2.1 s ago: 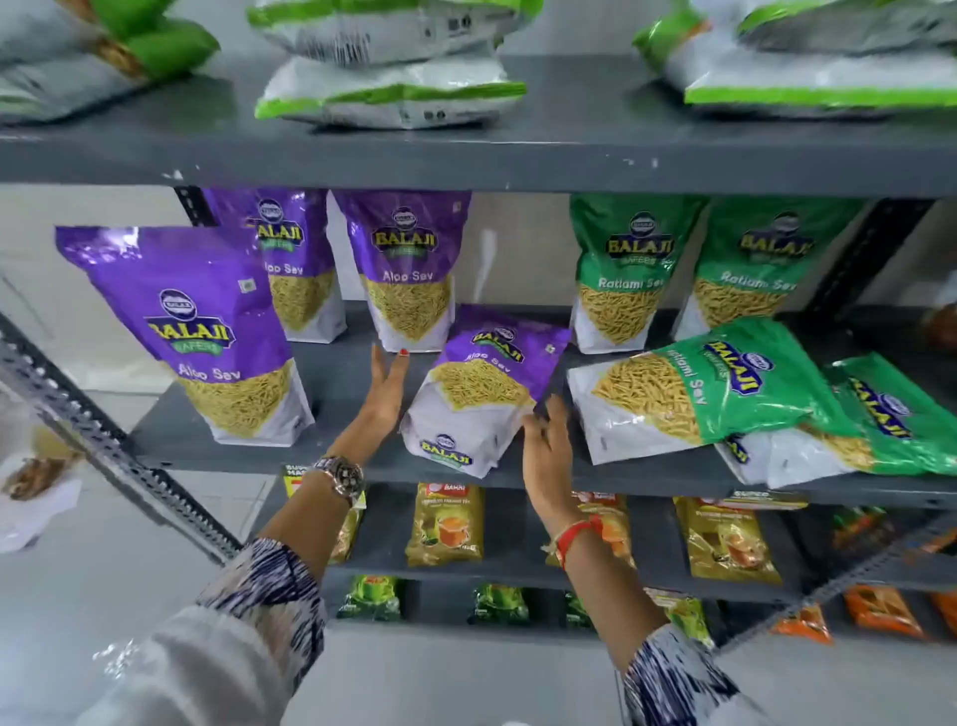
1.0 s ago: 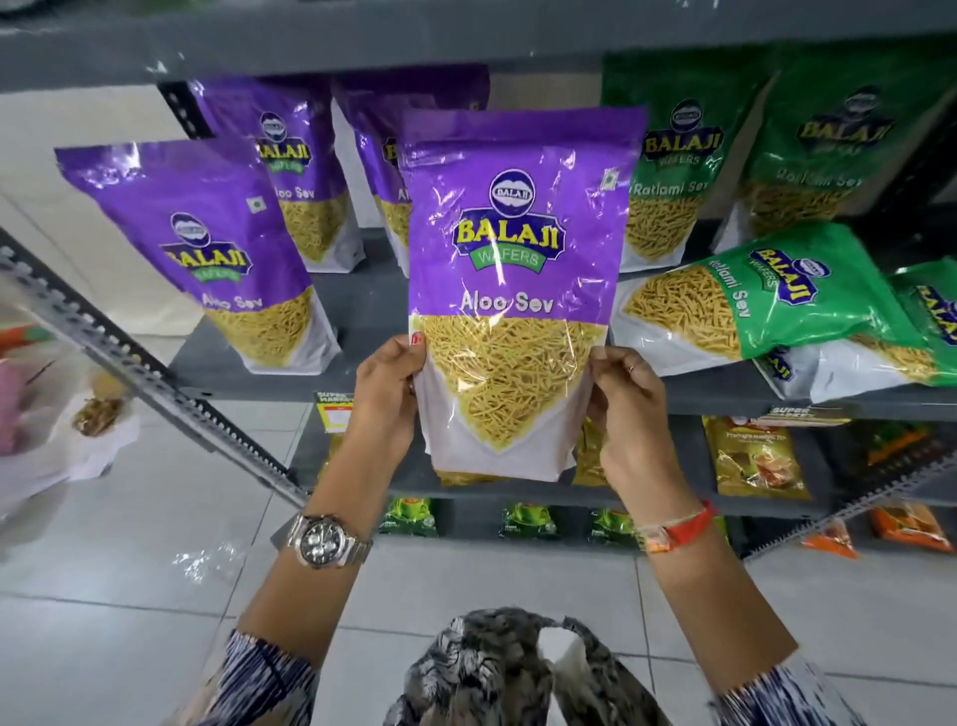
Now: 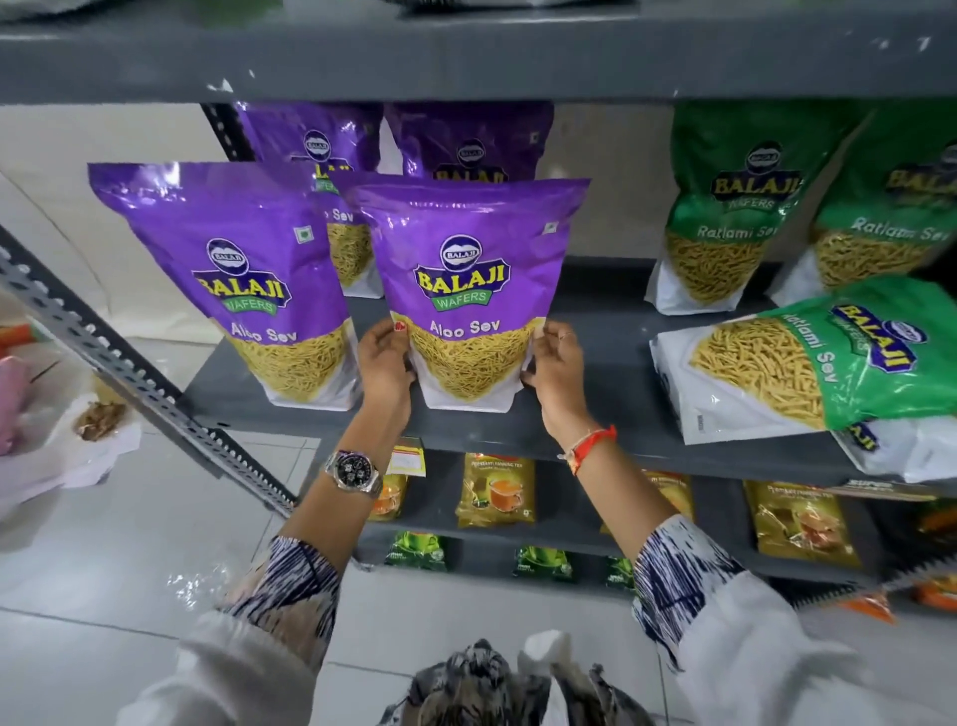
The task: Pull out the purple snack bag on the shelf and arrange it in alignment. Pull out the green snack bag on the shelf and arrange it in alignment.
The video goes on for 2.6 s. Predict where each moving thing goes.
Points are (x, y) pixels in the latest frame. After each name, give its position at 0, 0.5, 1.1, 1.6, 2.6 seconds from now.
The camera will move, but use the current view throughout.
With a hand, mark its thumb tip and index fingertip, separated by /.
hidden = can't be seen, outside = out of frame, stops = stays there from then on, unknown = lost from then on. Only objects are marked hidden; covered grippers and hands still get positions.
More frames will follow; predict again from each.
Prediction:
green Ratlami Sev snack bag: (815, 364) (815, 364) (810, 369) (841, 383) (719, 290)
left hand: (400, 337)/(403, 325) (675, 329)/(679, 319) (766, 321)/(743, 323) (700, 385)/(717, 386) (620, 320)/(634, 310)
right hand: (533, 330)/(527, 328) (795, 413)/(801, 431) (825, 430)/(828, 434) (939, 434)/(948, 456) (817, 307)/(824, 301)

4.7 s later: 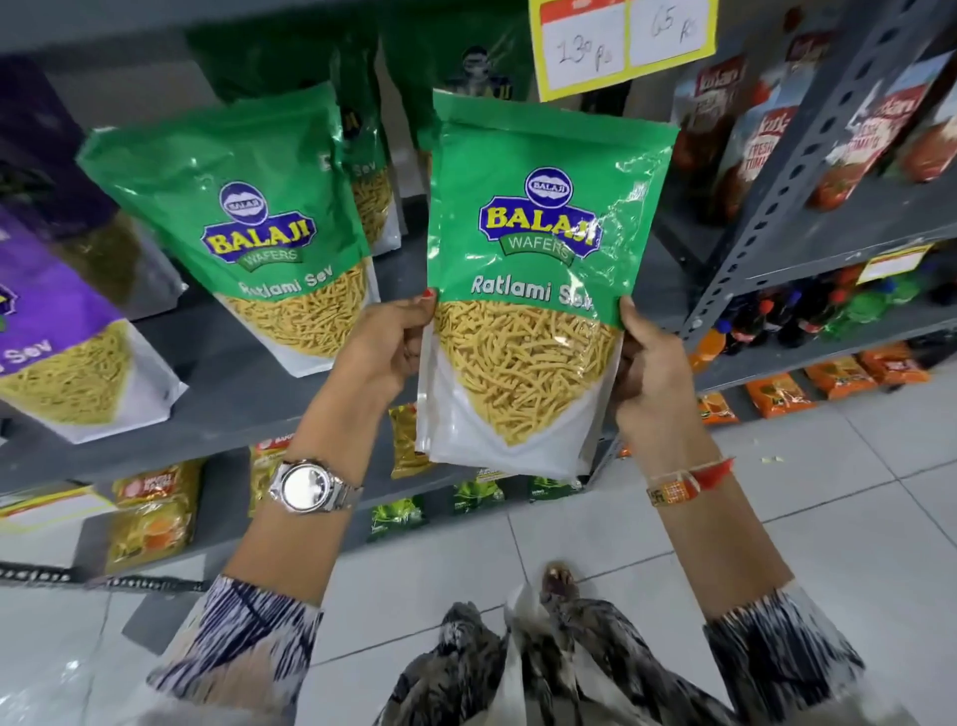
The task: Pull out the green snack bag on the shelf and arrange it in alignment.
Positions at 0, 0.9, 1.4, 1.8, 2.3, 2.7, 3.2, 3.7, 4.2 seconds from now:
green Ratlami Sev snack bag: (266, 247) (266, 247) (266, 247) (266, 247) (266, 247) (279, 251) (341, 255) (357, 247) (375, 246)
green Ratlami Sev snack bag: (531, 292) (526, 200) (532, 213) (533, 210) stops
left hand: (431, 309)/(437, 306) (449, 235)/(462, 228) (465, 245)/(488, 239) (464, 248)/(484, 242) (267, 339)/(273, 330) (216, 272)/(230, 288) (296, 291)/(288, 278) (311, 284)/(306, 272) (199, 360)/(194, 339)
right hand: (608, 303)/(589, 316) (596, 202)/(575, 205) (593, 219)/(563, 218) (595, 221)/(570, 221) (450, 335)/(443, 328) (364, 254)/(368, 246) (390, 267)/(405, 264) (404, 253)/(425, 250) (310, 375)/(341, 344)

